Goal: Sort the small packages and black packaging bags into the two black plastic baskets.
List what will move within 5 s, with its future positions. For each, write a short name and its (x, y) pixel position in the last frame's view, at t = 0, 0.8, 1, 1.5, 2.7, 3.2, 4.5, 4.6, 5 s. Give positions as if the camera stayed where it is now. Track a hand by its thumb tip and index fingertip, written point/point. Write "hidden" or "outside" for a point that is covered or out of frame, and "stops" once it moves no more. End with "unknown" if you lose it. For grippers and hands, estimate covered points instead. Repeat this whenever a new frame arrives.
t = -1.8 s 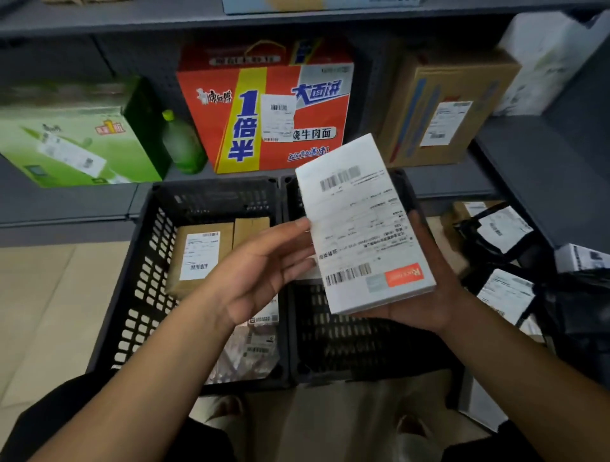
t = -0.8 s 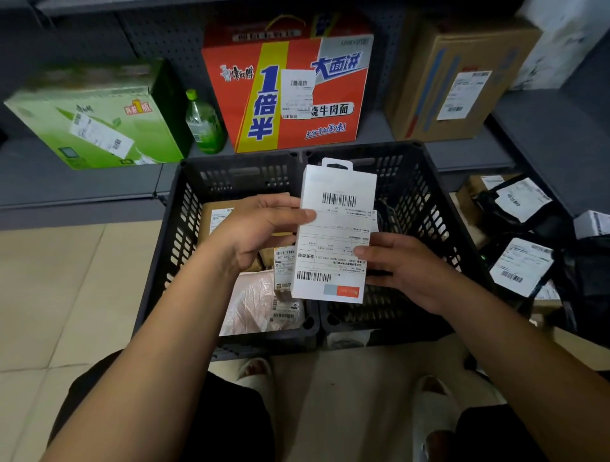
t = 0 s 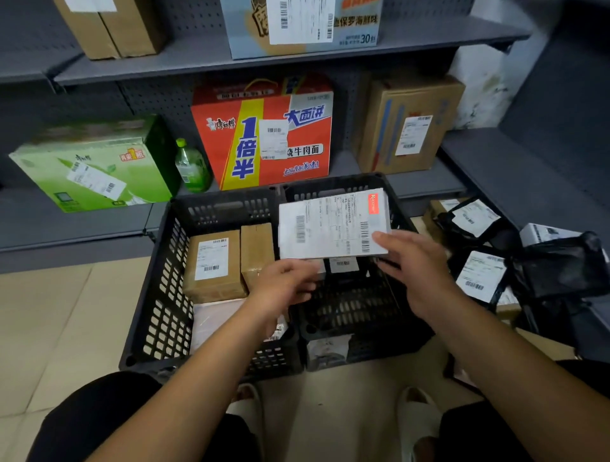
flat white box with hang tab: (334, 224) (321, 283) (304, 281) (200, 281) (244, 319) stops
left hand: (319, 264)/(319, 269) (298, 284)/(304, 255) (279, 283)/(287, 248) (194, 283)/(185, 265) (231, 327)/(232, 305) (226, 289)/(216, 267) (451, 312)/(445, 282) (452, 314)/(444, 284) (453, 322)/(439, 288)
right hand: (374, 236)/(378, 234) (352, 229)/(346, 235) (335, 225)/(327, 232) (262, 290)/(276, 258) (257, 301)/(271, 272) (257, 298)/(268, 272) (484, 372)/(511, 368) (470, 361)/(504, 357) (462, 351)/(498, 347)

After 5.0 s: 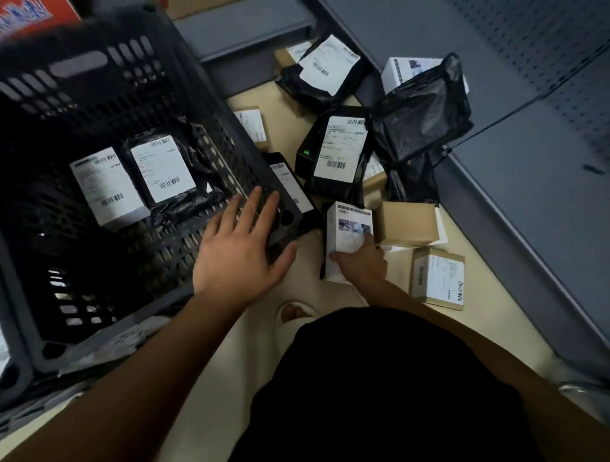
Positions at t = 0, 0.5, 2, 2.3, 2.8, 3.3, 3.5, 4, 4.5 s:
white product box with shipping label: (349, 241) (333, 187) outside hidden hidden hidden hidden outside outside
left hand: (292, 243)/(270, 195) (91, 218)/(80, 154) outside outside unknown
right hand: (328, 253)/(366, 232) (355, 185)/(348, 175) outside outside unknown

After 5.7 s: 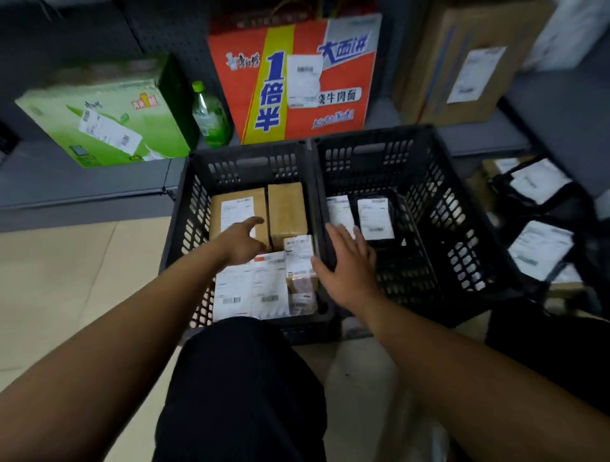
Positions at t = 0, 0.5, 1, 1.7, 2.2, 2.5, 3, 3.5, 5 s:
small brown cardboard box: hidden hidden outside (603, 338) outside (501, 236) (382, 160) (329, 206) (317, 180)
left hand: (265, 247)/(262, 218) (507, 250)/(486, 201) (533, 304)/(534, 255) (521, 310)/(524, 261) (496, 297)/(497, 258) (410, 243)/(410, 193) (356, 216)/(310, 141) (295, 254)/(302, 162) (278, 182)/(283, 162)
right hand: (312, 256)/(328, 222) outside (593, 381)/outside (569, 336)/outside outside (508, 206)/(491, 199) (432, 123)/(369, 155) (366, 171)/(368, 143) (344, 181)/(354, 157)

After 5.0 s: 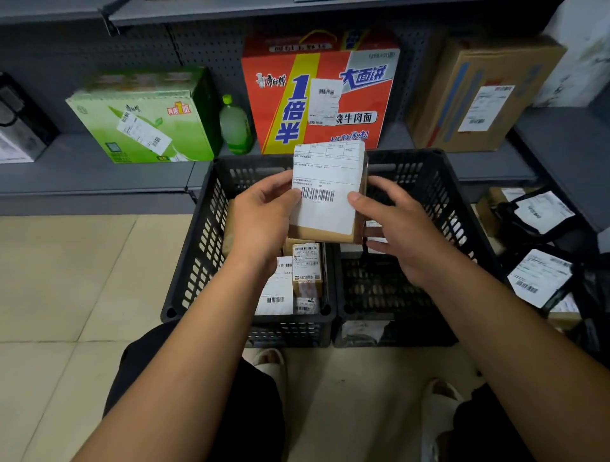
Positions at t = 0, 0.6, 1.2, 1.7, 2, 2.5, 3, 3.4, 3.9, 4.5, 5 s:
small brown cardboard box: (328, 191) (311, 203) (278, 226) (285, 262) (296, 272) (307, 285) (309, 293) stops
left hand: (294, 191)/(300, 175) (322, 195)/(288, 176) (293, 224)/(271, 203) (279, 261)/(283, 231) (277, 282)/(293, 255) (302, 311)/(299, 277) (299, 312)/(301, 276) (307, 250)/(303, 218) (452, 293)/(435, 248) (516, 325)/(530, 278) (518, 321)/(528, 289)
right hand: (351, 195)/(361, 175) (311, 226)/(344, 173) (344, 254)/(353, 254) (332, 257)/(345, 259) (334, 258)/(346, 259) (334, 258)/(348, 259) (334, 259)/(347, 259) (331, 262)/(344, 253) (590, 232)/(599, 226) (580, 409)/(604, 402) (525, 296)/(542, 312)

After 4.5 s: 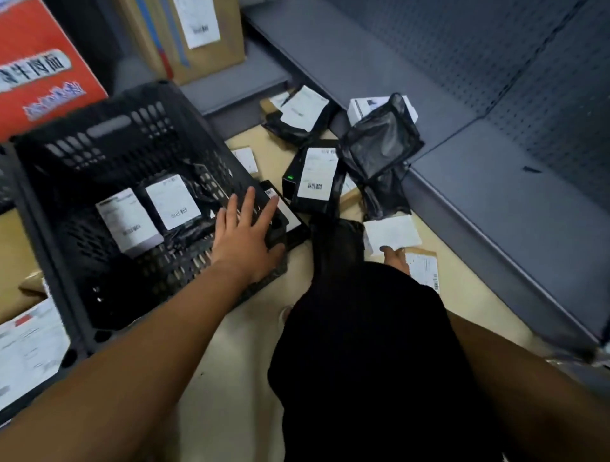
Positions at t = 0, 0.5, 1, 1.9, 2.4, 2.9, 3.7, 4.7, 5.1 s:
boxy black bag parcel with label: (317, 176) (318, 175) (317, 179) (68, 126) outside outside (145, 177) (200, 253) (203, 247)
left hand: (284, 240)/(273, 190) (291, 232)/(289, 197) (290, 229)/(286, 197) outside outside outside (42, 246)/outside (103, 254)/(84, 234) (107, 256)/(86, 239)
right hand: (366, 271)/(380, 253) (313, 197)/(334, 201) (313, 199)/(324, 203) (116, 154)/(149, 152) outside outside (94, 187)/(170, 136) (181, 273)/(203, 223) (184, 264)/(197, 215)

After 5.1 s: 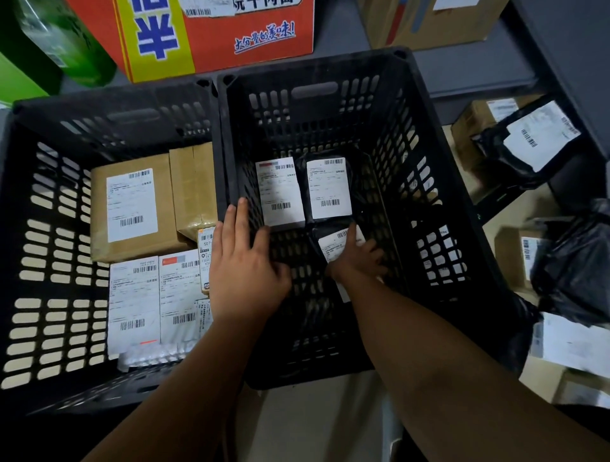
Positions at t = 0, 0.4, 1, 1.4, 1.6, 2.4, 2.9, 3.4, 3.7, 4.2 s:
boxy black bag parcel with label: (345, 259) (346, 253) (344, 242) (344, 247) (344, 250) (353, 255) stops
soft black bag parcel with label: (492, 317) (492, 317) (492, 317) (492, 317) (492, 317) (492, 317) (492, 324) (501, 318) (595, 299) (467, 151)
left hand: (278, 260)/(262, 228) (281, 257)/(264, 229) (283, 258)/(264, 230) (283, 258)/(263, 229) (285, 258)/(264, 225) (499, 327)/(497, 252) (510, 345)/(514, 287) (500, 343)/(509, 288) (538, 356)/(529, 289) (259, 363)/(292, 280)
right hand: (322, 271)/(355, 221) (319, 260)/(355, 218) (316, 247)/(350, 212) (315, 254)/(353, 217) (317, 239)/(357, 211) (549, 309)/(556, 303) (472, 350)/(525, 352) (489, 338)/(514, 336) outside unknown

